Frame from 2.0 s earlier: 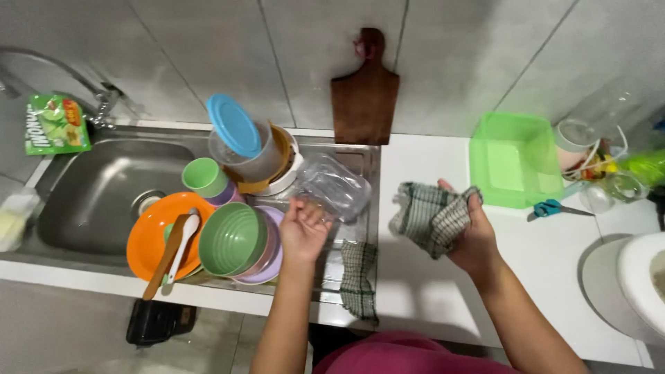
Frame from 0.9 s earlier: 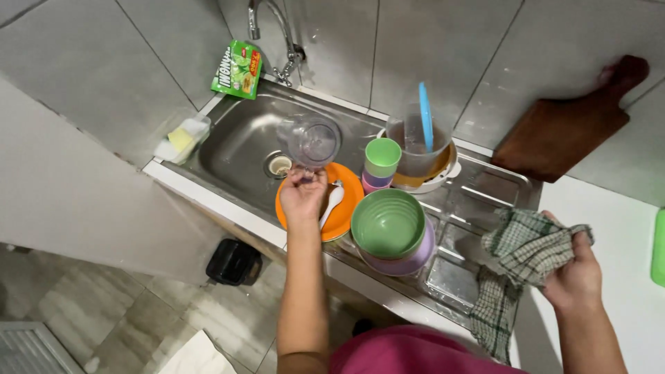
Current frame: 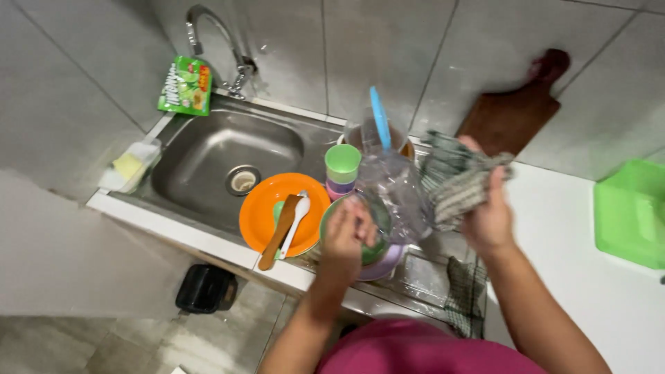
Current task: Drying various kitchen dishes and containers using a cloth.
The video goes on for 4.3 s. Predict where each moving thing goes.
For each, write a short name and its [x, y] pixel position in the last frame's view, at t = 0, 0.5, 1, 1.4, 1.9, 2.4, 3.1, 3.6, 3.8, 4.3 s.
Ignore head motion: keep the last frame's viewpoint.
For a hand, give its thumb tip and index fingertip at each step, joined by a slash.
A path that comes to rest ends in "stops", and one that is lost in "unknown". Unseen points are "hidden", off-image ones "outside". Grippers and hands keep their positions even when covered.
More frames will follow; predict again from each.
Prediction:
clear jar mug with handle: [395, 197] [430, 220] [426, 232] [454, 239] [459, 240] [440, 239] [441, 235] [427, 206] [436, 211] [456, 238]
green checkered cloth: [457, 182] [447, 193] [446, 223] [482, 240] [507, 228] [488, 234] [485, 229] [461, 234] [477, 235] [489, 230]
left hand: [338, 202]/[354, 213] [379, 213]/[389, 232] [386, 194]/[402, 203] [424, 195]/[422, 192] [461, 263]/[457, 210] [424, 247]/[447, 217] [449, 252]/[435, 213] [409, 207]/[437, 206] [417, 215]/[466, 226] [463, 257]/[453, 218]
right hand: [500, 165]/[460, 144] [449, 198]/[440, 162] [469, 213]/[428, 213] [476, 257]/[441, 234] [512, 250]/[460, 226] [539, 230]/[477, 200] [484, 234]/[493, 212] [446, 251]/[461, 223] [449, 252]/[469, 225] [517, 228]/[482, 218]

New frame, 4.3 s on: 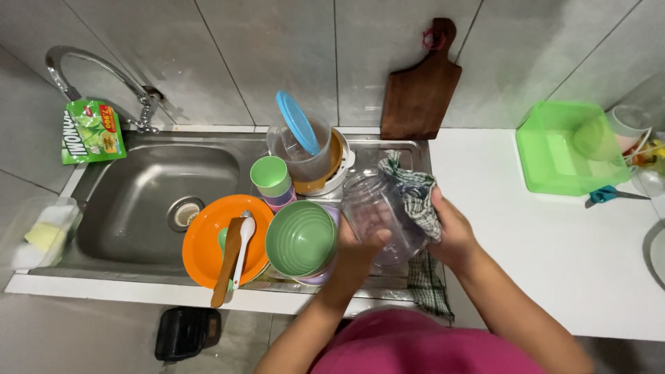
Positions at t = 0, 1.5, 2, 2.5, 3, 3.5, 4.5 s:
clear jar mug with handle: [380, 216] [388, 223] [396, 214] [395, 216] [388, 213] [392, 224] [400, 221]
green checkered cloth: [414, 197] [413, 218] [409, 221] [440, 210] [430, 198] [413, 219] [401, 222]
left hand: [387, 233]/[375, 197] [392, 257]/[379, 193] [375, 243]/[393, 185] [384, 252]/[393, 182] [384, 248]/[382, 179] [379, 260]/[387, 189] [376, 245]/[411, 188]
right hand: [436, 189]/[405, 187] [414, 245]/[403, 212] [416, 235]/[394, 208] [445, 233]/[435, 197] [439, 210]/[456, 180] [425, 219]/[431, 196] [412, 274]/[393, 226]

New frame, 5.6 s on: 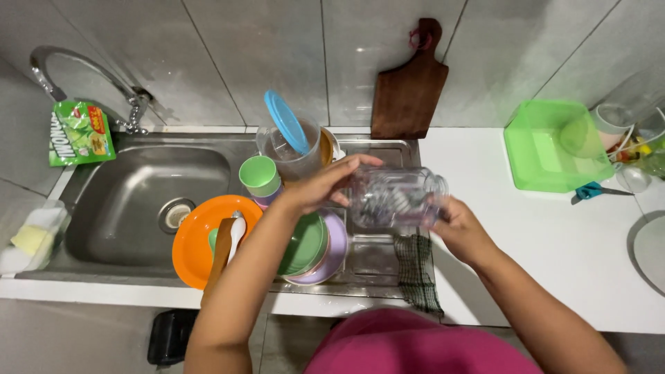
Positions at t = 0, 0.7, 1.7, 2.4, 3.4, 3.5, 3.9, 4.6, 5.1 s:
clear jar mug with handle: [396, 197] [379, 210] [480, 226] [614, 222] [615, 210] [615, 210] [607, 216] [596, 218] [576, 221]
green checkered cloth: [395, 198] [385, 211] [530, 280] [635, 266] [625, 238] [624, 236] [621, 228] [594, 221] [650, 235]
teal-handled scissors: [594, 191] [594, 191] [594, 191] [594, 191] [581, 196] [581, 198] [598, 192] [624, 172] outside
knife with pale blue handle: hidden hidden [612, 175] [612, 175] [610, 179] [614, 182] [588, 204] [603, 182] [657, 183]
left hand: [364, 171]/[385, 175] [364, 196]/[365, 176] [448, 212]/[463, 220] [524, 231]/[520, 229] [582, 214]/[578, 198] [588, 214]/[584, 198] [588, 217]/[588, 200] [602, 207]/[600, 190] [598, 217]/[599, 190]
right hand: [413, 234]/[407, 220] [394, 256]/[381, 223] [509, 240]/[525, 208] [607, 229]/[633, 213] [593, 195]/[586, 188] [592, 194]/[583, 191] [608, 195]/[600, 192] [595, 189]/[615, 188] [652, 192]/[662, 192]

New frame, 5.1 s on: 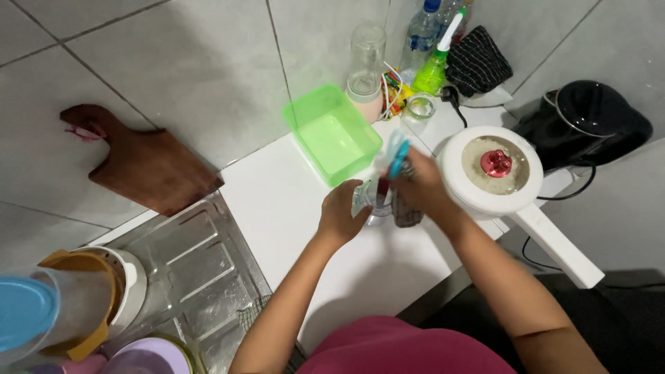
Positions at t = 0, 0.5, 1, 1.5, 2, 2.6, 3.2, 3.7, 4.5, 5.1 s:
clear jar mug with handle: [374, 203] [375, 198] [375, 198] [377, 198] [391, 178] [384, 174] [384, 174] hidden hidden hidden
green checkered cloth: [406, 209] [408, 211] [406, 225] [416, 237] [405, 241] [310, 276] outside [125, 356] [33, 354] outside
teal-handled scissors: [398, 162] [417, 168] [399, 184] [387, 193] [398, 169] [378, 181] hidden hidden hidden hidden
knife with pale blue handle: [390, 158] [378, 182] [374, 180] [375, 178] [384, 162] hidden hidden hidden hidden hidden
left hand: [370, 208]/[359, 182] [370, 198]/[368, 177] [380, 197]/[370, 184] [383, 222]/[373, 184] [406, 196]/[376, 164] [327, 292]/[304, 257] outside outside outside outside
right hand: [388, 171]/[397, 165] [393, 183]/[399, 169] [380, 196]/[397, 179] [394, 205]/[398, 189] [403, 209]/[411, 187] [313, 256]/[304, 235] outside [121, 355]/[121, 345] [21, 350]/[28, 338] outside

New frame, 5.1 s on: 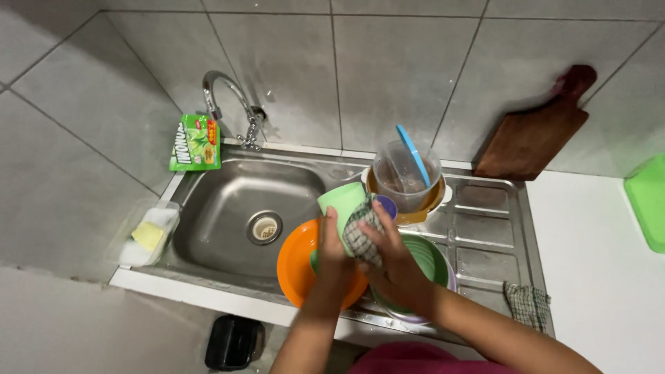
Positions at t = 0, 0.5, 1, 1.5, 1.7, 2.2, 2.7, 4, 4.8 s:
green checkered cloth: [365, 232] [359, 234] [375, 220] [398, 204] [423, 181] [395, 201] [407, 201] [426, 192] [413, 206]
light green plastic cup: [342, 208] [341, 210] [353, 233] [384, 237] [374, 227] [372, 233] [376, 224] [402, 226] [374, 194]
left hand: [326, 210]/[356, 201] [326, 215]/[363, 208] [331, 213]/[365, 206] [387, 234]/[385, 206] [366, 225]/[372, 205] [352, 217]/[376, 210] [355, 207]/[376, 207] [386, 210]/[403, 199] [373, 197]/[357, 183]
right hand: [362, 256]/[365, 214] [364, 261]/[354, 230] [375, 242]/[377, 204] [390, 207]/[385, 204] [421, 181]/[409, 172] [401, 207]/[394, 179] [407, 199]/[392, 192] [418, 191]/[410, 184] [421, 212]/[396, 209]

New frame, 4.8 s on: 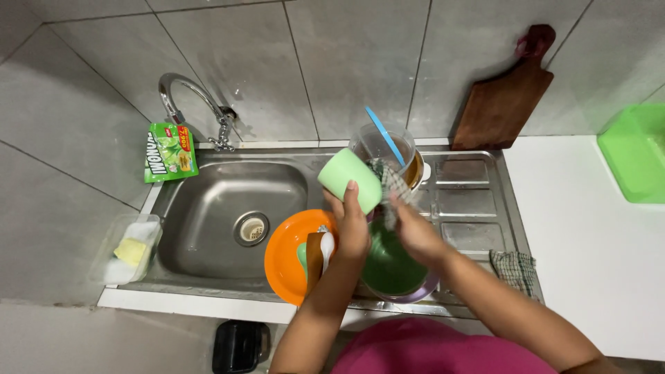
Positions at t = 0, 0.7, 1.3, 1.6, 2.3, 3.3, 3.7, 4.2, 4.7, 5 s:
green checkered cloth: [391, 187] [427, 181] [396, 199] [401, 217] [417, 207] [458, 172] [400, 203] [414, 212] [440, 200] [430, 223]
light green plastic cup: [350, 181] [350, 188] [374, 205] [380, 231] [391, 206] [386, 206] [376, 194] [390, 214] [396, 201] [391, 205]
left hand: [348, 184]/[333, 172] [369, 212]/[343, 168] [376, 233]/[377, 181] [371, 261]/[393, 212] [390, 236]/[400, 184] [392, 240]/[387, 185] [377, 209]/[380, 196] [414, 235]/[400, 193] [402, 223]/[375, 173] [383, 211]/[374, 190]
right hand: [399, 192]/[375, 193] [430, 180]/[415, 184] [389, 257]/[377, 221] [410, 283]/[385, 236] [414, 206]/[400, 193] [484, 184]/[469, 164] [392, 236]/[391, 219] [410, 212]/[402, 201] [431, 203]/[446, 158] [424, 221]/[431, 169]

